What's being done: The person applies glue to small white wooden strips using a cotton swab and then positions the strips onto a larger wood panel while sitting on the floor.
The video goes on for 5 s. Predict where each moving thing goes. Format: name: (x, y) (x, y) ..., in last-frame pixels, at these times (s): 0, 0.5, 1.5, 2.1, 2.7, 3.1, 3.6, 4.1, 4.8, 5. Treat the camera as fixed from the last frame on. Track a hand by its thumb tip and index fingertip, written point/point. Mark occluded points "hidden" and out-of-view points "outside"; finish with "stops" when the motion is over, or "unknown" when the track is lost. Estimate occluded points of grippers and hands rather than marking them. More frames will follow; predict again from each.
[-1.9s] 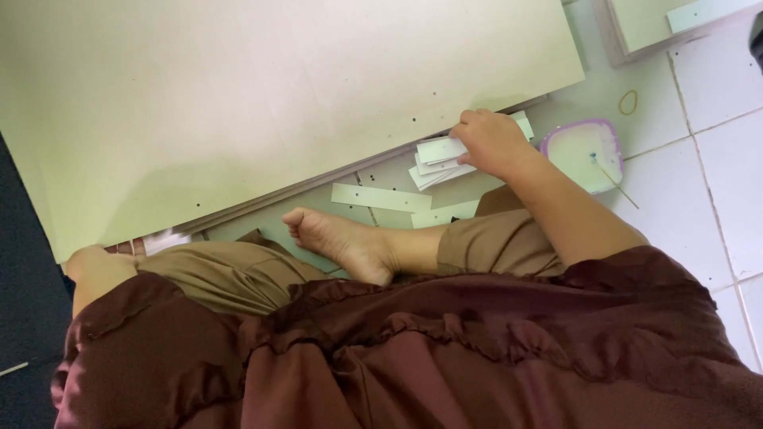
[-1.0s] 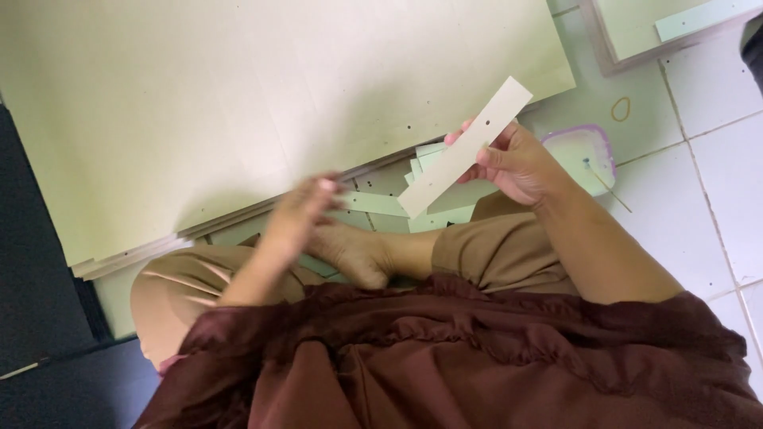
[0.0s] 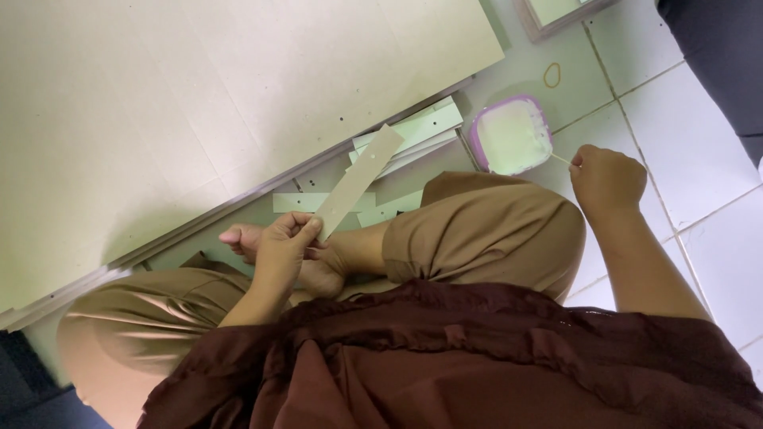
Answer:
white strip with two holes: (358, 181) (353, 183) (339, 174) (345, 112) (353, 103) stops
cotton swab glue applicator: (563, 160) (564, 161) (577, 163) (479, 117) (364, 129) (368, 116) (375, 102) (371, 131) (369, 129) (381, 104)
left hand: (318, 221)/(319, 225) (312, 220)/(315, 223) (302, 219)/(305, 214) (314, 161)/(313, 150) (322, 147)/(323, 136) stops
right hand: (587, 167)/(580, 173) (592, 171)/(588, 183) (600, 176)/(598, 181) (493, 142)/(498, 131) (388, 141)/(383, 137) (387, 129)/(385, 126) (394, 118)/(393, 114) (395, 140)/(391, 137) (392, 140)/(389, 136) (402, 119)/(399, 116)

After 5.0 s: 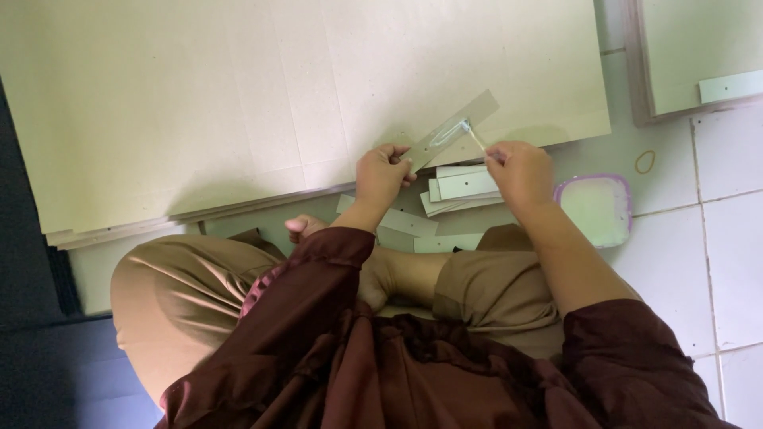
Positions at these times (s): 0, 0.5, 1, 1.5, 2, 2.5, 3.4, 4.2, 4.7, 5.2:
white strip with two holes: (449, 131) (450, 133) (450, 132) (450, 131) (450, 132) (452, 132) (378, 161) (191, 224) (187, 189) (178, 195)
cotton swab glue applicator: (477, 139) (452, 160) (466, 157) (481, 141) (476, 137) (482, 141) (594, 236) hidden hidden hidden
left hand: (407, 163)/(408, 152) (407, 164)/(409, 154) (407, 164)/(409, 153) (407, 165)/(409, 154) (408, 164)/(409, 153) (408, 165)/(409, 153) (377, 223)/(384, 204) (241, 247)/(257, 212) (96, 230)/(118, 227) (108, 221)/(116, 221)
right hand: (491, 158)/(488, 154) (471, 175)/(467, 171) (482, 172)/(482, 169) (494, 160)/(494, 157) (489, 154)/(489, 153) (496, 157)/(497, 156) (597, 224)/(611, 210) (228, 255)/(211, 228) (237, 201)/(219, 177) (224, 200)/(204, 178)

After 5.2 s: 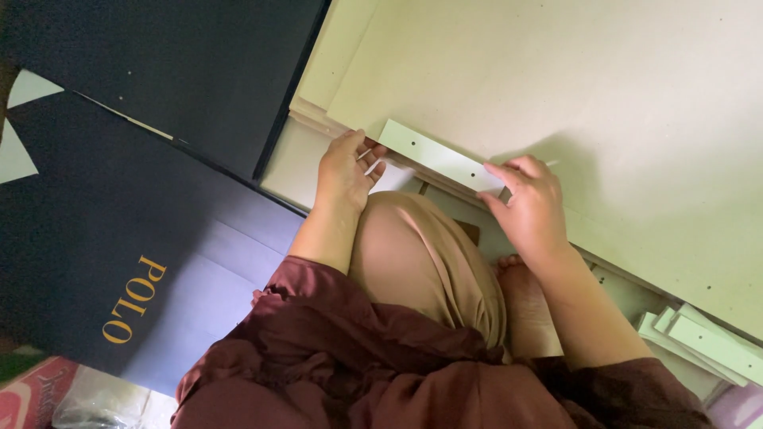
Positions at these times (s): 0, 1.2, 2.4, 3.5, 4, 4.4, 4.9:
white strip with two holes: (442, 158) (439, 160) (500, 131) (459, 64) (453, 66) (521, 99) (446, 122)
large beige panel sheet: (602, 119) (586, 124) (599, 119) (615, 113) (630, 123) (642, 130) (642, 130)
left hand: (359, 134)/(358, 133) (396, 140)/(387, 142) (418, 148)/(413, 163) (403, 142)/(408, 147) (408, 142)/(407, 142) (372, 134)/(347, 125) (446, 195)/(476, 157)
right hand: (481, 196)/(488, 167) (477, 199)/(482, 169) (517, 193)/(531, 163) (463, 145)/(479, 122) (459, 153)/(465, 129) (507, 184)/(535, 158) (451, 215)/(488, 183)

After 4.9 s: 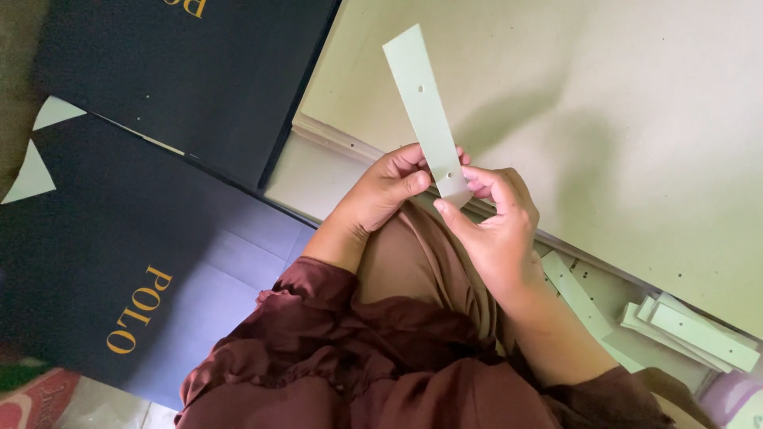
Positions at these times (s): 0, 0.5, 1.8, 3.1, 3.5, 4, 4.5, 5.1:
white strip with two holes: (429, 117) (391, 117) (579, 147) (446, 166) (447, 167) (446, 168) (467, 126) (391, 91)
large beige panel sheet: (590, 113) (590, 113) (578, 124) (578, 128) (576, 128) (578, 129) (583, 100) (583, 100)
left hand: (431, 176)/(456, 147) (406, 165)/(437, 136) (348, 116)/(340, 113) (396, 158)/(400, 148) (395, 157)/(397, 152) (395, 155)/(395, 152) (371, 135)/(304, 103) (390, 121)/(419, 124)
right hand: (438, 199)/(468, 170) (461, 177)/(481, 150) (537, 193)/(536, 167) (477, 197)/(473, 168) (477, 196)/(473, 167) (476, 197)/(472, 168) (472, 186)/(482, 154) (394, 162)/(420, 145)

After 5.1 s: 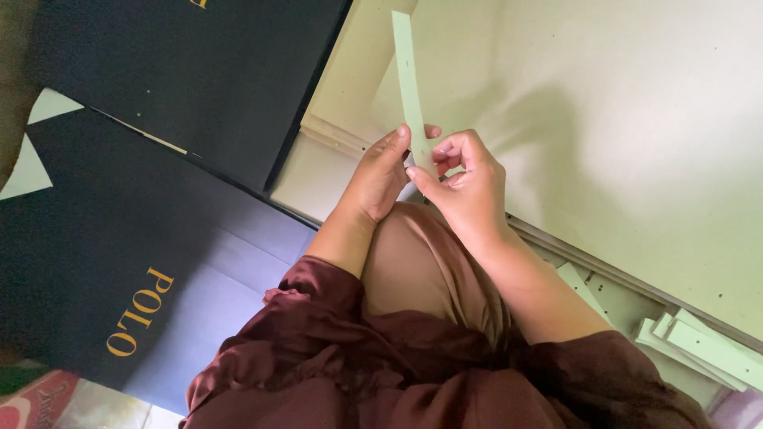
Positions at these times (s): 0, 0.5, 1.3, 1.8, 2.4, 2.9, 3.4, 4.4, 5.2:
white strip with two holes: (411, 95) (413, 108) (507, 98) (475, 165) (468, 165) stops
large beige panel sheet: (620, 119) (620, 119) (620, 119) (678, 106) (645, 99) (644, 101) (631, 110) (633, 112) (659, 130)
left hand: (410, 128)/(439, 131) (409, 124)/(427, 142) (382, 139)/(394, 134) (403, 139)/(416, 150) (421, 138)/(419, 151) (429, 140)/(427, 150) (433, 153)/(413, 151) (436, 153)/(410, 154) (432, 150)/(404, 152)
right hand: (411, 172)/(440, 155) (436, 54)/(398, 54) (515, 157)/(527, 113) (496, 195)/(492, 159) (490, 192)/(486, 163) (489, 194)/(489, 168) (487, 191)/(491, 168) (488, 192)/(488, 165) (506, 177)/(510, 172)

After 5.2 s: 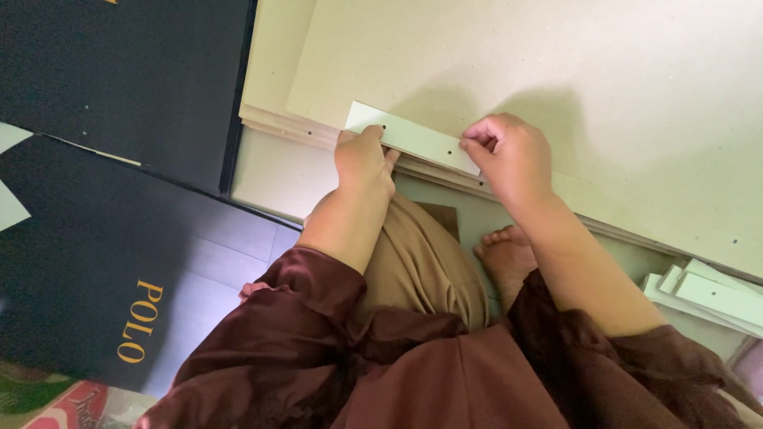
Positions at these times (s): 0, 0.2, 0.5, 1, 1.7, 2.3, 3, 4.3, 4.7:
large beige panel sheet: (578, 83) (578, 84) (578, 84) (580, 83) (582, 82) (584, 83) (583, 81) (555, 79) (555, 79)
left hand: (376, 126)/(353, 130) (376, 129)/(355, 131) (377, 128)/(356, 130) (378, 128)/(357, 130) (377, 128)/(356, 130) (375, 129)/(353, 131) (375, 130)/(354, 131) (362, 110)/(349, 128) (364, 109)/(350, 129)
right hand: (464, 143)/(468, 136) (468, 140)/(468, 134) (466, 142)/(467, 137) (466, 141)/(467, 136) (465, 143)/(467, 139) (463, 143)/(468, 137) (460, 144)/(467, 138) (455, 150)/(453, 146) (453, 148)/(453, 145)

